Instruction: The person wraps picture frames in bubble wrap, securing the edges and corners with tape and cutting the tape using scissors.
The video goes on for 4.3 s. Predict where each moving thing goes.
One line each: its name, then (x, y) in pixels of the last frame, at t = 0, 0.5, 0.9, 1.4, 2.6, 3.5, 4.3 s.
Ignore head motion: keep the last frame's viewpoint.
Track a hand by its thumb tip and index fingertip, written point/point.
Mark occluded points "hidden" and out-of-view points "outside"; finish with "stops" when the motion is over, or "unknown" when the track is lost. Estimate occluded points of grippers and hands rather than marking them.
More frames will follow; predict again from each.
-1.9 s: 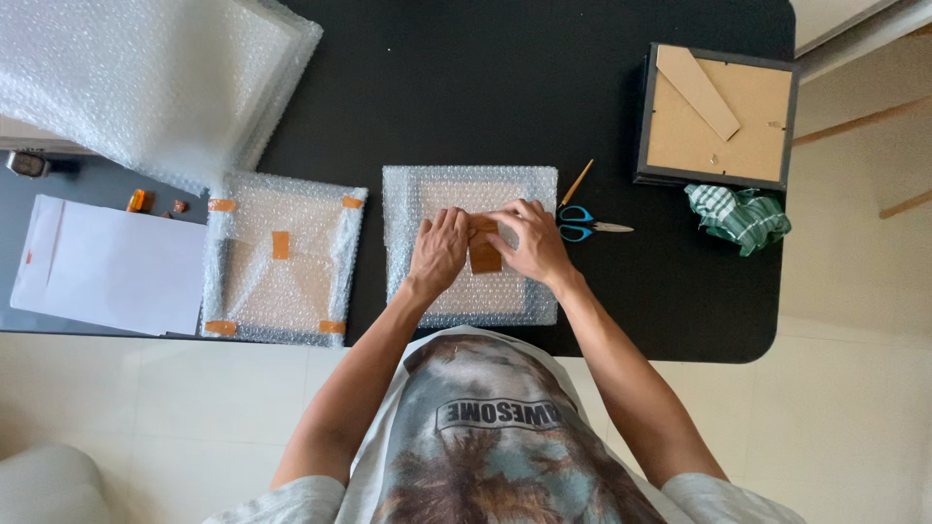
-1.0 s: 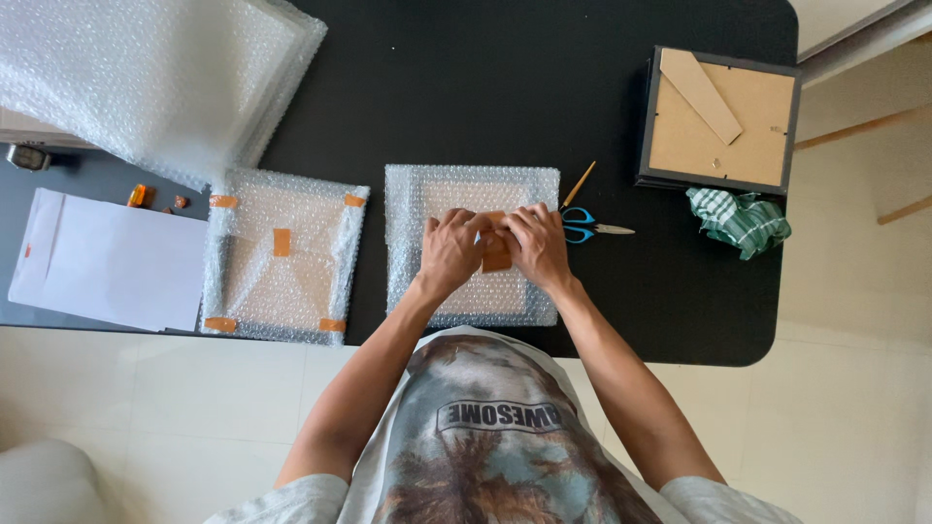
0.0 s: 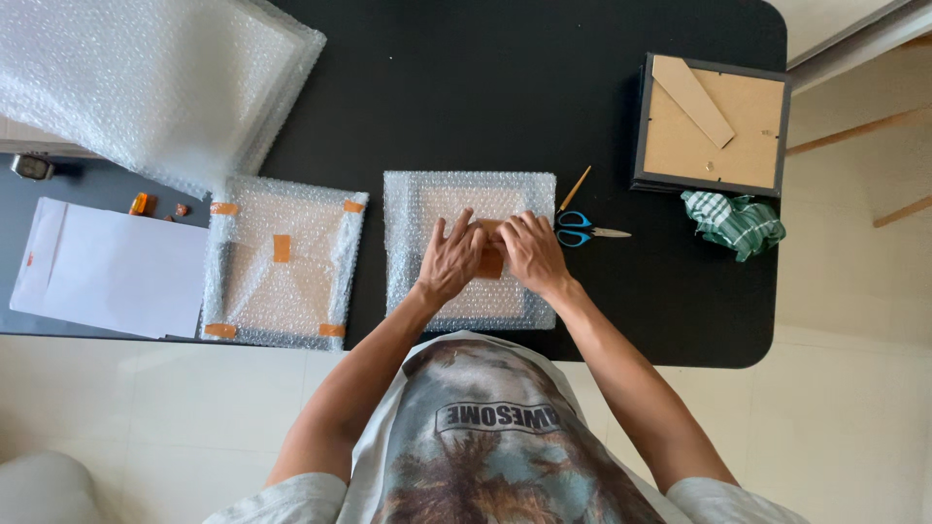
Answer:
blue-handled scissors: (588, 230) (588, 230) (588, 230) (588, 230) (593, 230) (584, 256) (552, 242)
left hand: (469, 248)/(480, 238) (474, 245)/(483, 235) (492, 248)/(487, 227) (493, 254)/(489, 244) (487, 232)/(491, 234) (490, 242)/(491, 239) (491, 231)/(490, 228)
right hand: (496, 243)/(505, 240) (492, 252)/(501, 214) (497, 243)/(502, 240) (500, 244)/(504, 248) (555, 256)/(563, 250) (580, 277)/(595, 273) (562, 266)/(569, 235)

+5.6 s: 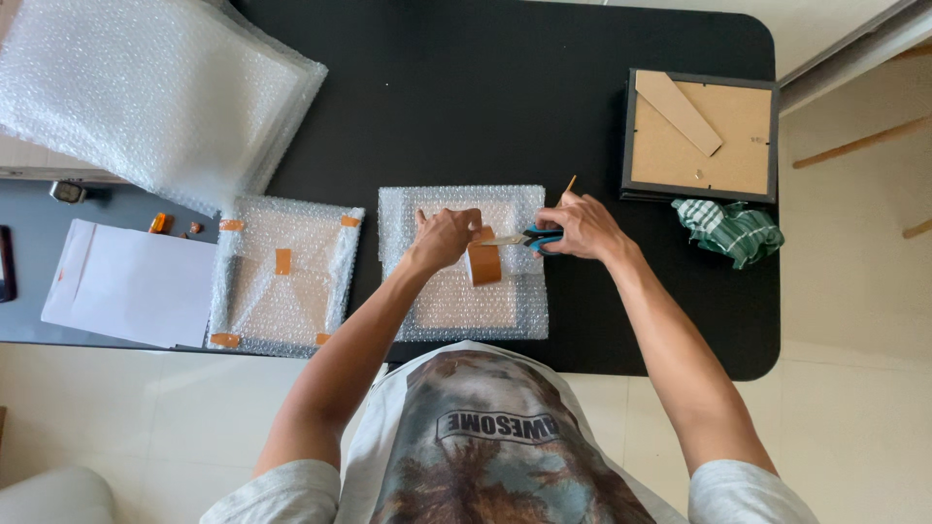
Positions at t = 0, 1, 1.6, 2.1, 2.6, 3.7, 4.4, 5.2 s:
roll of brown packing tape: (485, 259) (479, 253) (477, 257) (476, 258) (478, 255) (623, 255) stops
blue-handled scissors: (521, 239) (602, 257) stops
small piece of brown tape: hidden (473, 222) (470, 216) (468, 212) (474, 209) (478, 284) (507, 253) (491, 274)
left hand: (474, 237)/(477, 234) (467, 260)/(470, 222) (464, 262)/(463, 217) (466, 262)/(460, 214) (461, 245)/(466, 215) (454, 312)/(475, 284) (456, 271)/(460, 246) (449, 267)/(452, 263)
right hand: (543, 251)/(545, 232) (545, 253)/(549, 242) (470, 251)/(472, 242) (468, 248)/(473, 242) (471, 257)/(501, 217) (486, 285)/(494, 267) (502, 260)/(511, 249) (495, 274)/(499, 228)

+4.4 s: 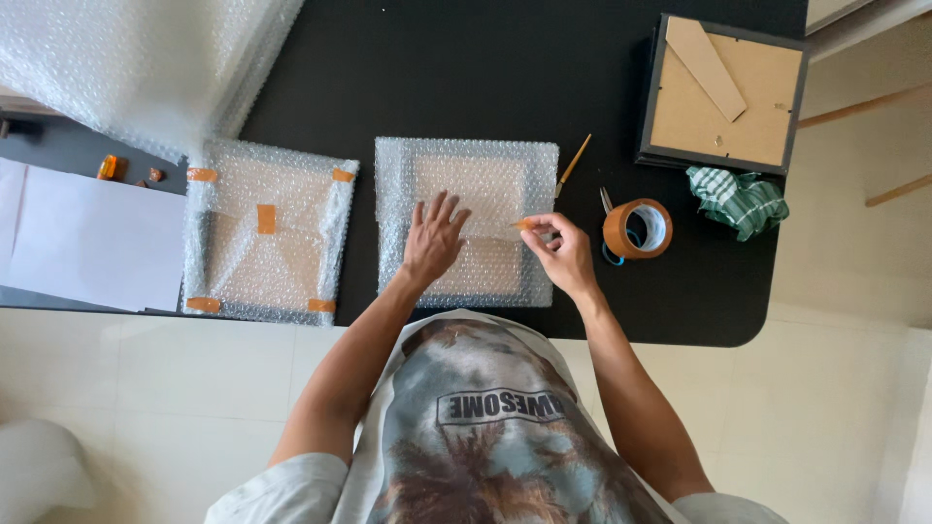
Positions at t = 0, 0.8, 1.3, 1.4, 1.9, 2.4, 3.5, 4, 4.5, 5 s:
small piece of brown tape: (523, 226) (504, 247) (472, 243) (469, 243) (464, 240) stops
left hand: (462, 240)/(467, 213) (452, 234)/(456, 230) (450, 245)/(458, 238) (450, 247)/(458, 238) (452, 246)/(460, 237) (453, 247)/(460, 237) (443, 261)/(466, 241) (447, 276)/(465, 253) (453, 268)/(463, 258) (447, 277)/(466, 253)
right hand: (518, 234)/(526, 222) (508, 247)/(514, 198) (476, 234)/(480, 221) (473, 233)/(476, 222) (469, 229)/(475, 222) (477, 231)/(486, 216) (473, 264)/(489, 250) (496, 260)/(473, 225) (500, 274)/(473, 247) (505, 286)/(483, 255)

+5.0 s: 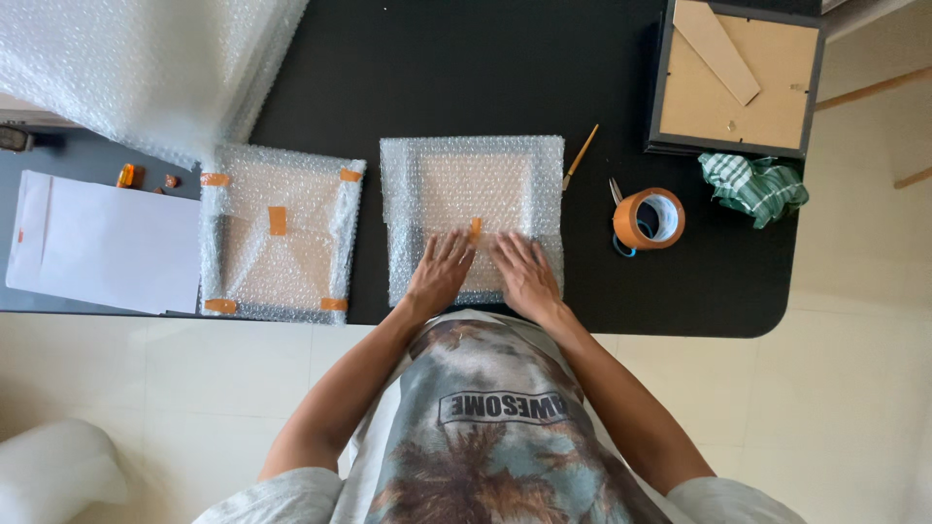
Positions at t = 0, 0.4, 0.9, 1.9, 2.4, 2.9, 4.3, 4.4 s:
bubble-wrapped picture frame: (472, 220) (470, 217) (479, 219) (473, 218) (479, 207) (495, 206) (504, 224) (502, 222)
small piece of brown tape: (475, 229) (475, 229) (475, 229) (478, 228) (494, 221) (500, 214) (509, 226) (509, 226)
left hand: (455, 272)/(473, 248) (423, 261)/(427, 231) (418, 237)/(413, 210) (419, 240)/(406, 220) (474, 283)/(448, 282) (424, 273)/(414, 264) (449, 292)/(425, 282) (446, 290)/(421, 281)
right hand: (513, 280)/(491, 249) (517, 271)/(509, 254) (507, 263)/(511, 246) (528, 270)/(551, 243) (554, 190)/(549, 166) (552, 254)/(586, 231) (506, 304)/(505, 297) (502, 298)/(502, 297)

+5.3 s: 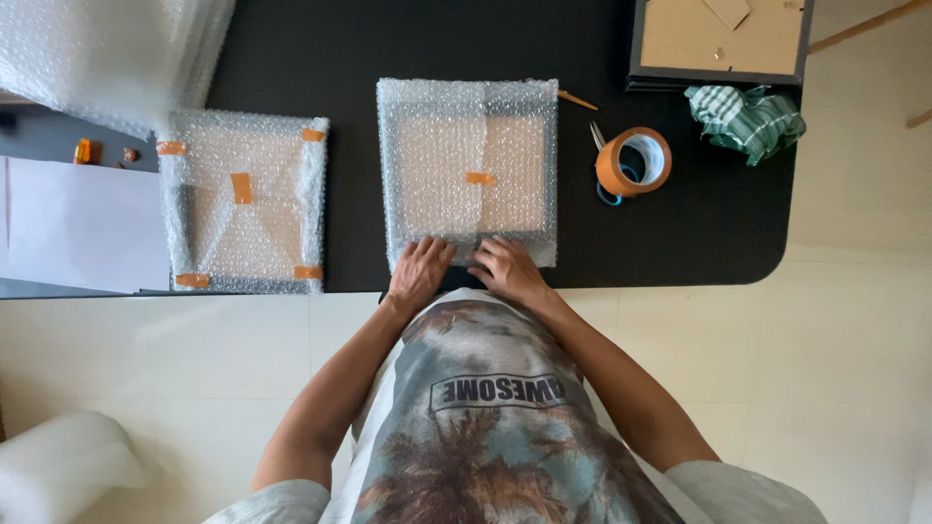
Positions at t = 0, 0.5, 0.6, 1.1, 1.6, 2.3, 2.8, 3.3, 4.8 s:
roll of brown packing tape: (633, 162) (633, 160) (633, 154) (600, 212) (599, 238) (605, 237) (561, 223) (566, 231) (598, 205)
left hand: (447, 261)/(453, 251) (469, 263)/(467, 239) (481, 266)/(466, 229) (608, 219)/(605, 189) (607, 218)/(596, 220) (608, 208)/(598, 210) (554, 196)/(549, 203) (545, 200)/(540, 201) (558, 190)/(555, 183)
right hand: (469, 271)/(475, 264) (620, 195)/(641, 160) (621, 186)/(634, 170) (609, 243)/(619, 228) (616, 261)/(622, 247) (620, 244)/(623, 237) (572, 216)/(577, 219) (569, 225)/(581, 229) (607, 189)/(622, 164)

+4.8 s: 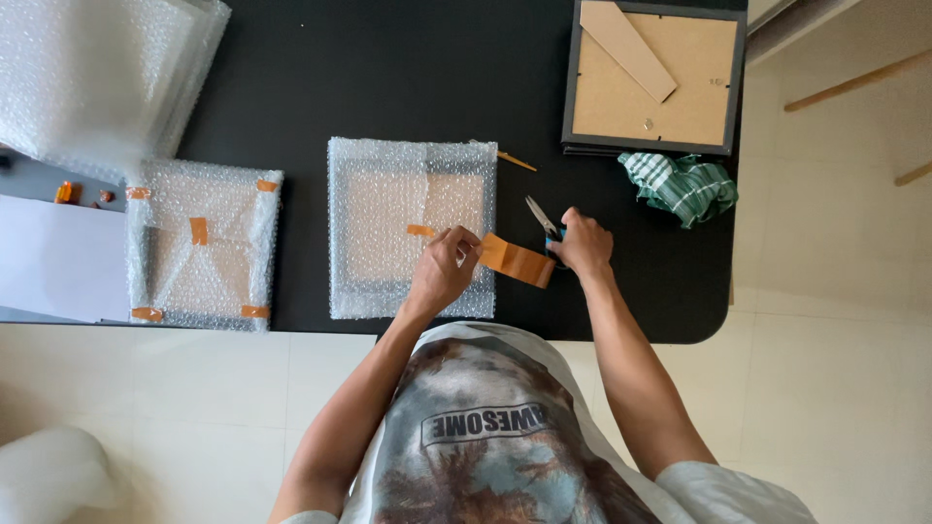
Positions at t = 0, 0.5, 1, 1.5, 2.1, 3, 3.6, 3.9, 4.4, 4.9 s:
blue-handled scissors: (550, 227) (576, 236) (539, 290) (474, 294) (478, 278) (482, 279) (479, 292) (479, 285) stops
right hand: (549, 247)/(565, 224) (596, 258)/(592, 230) (524, 316)/(521, 289) (473, 294)/(459, 291) (476, 274)/(465, 276) (493, 278)/(462, 274) (490, 289)/(457, 301) (485, 284)/(458, 286) (476, 283)/(461, 292) (474, 280)/(459, 293)

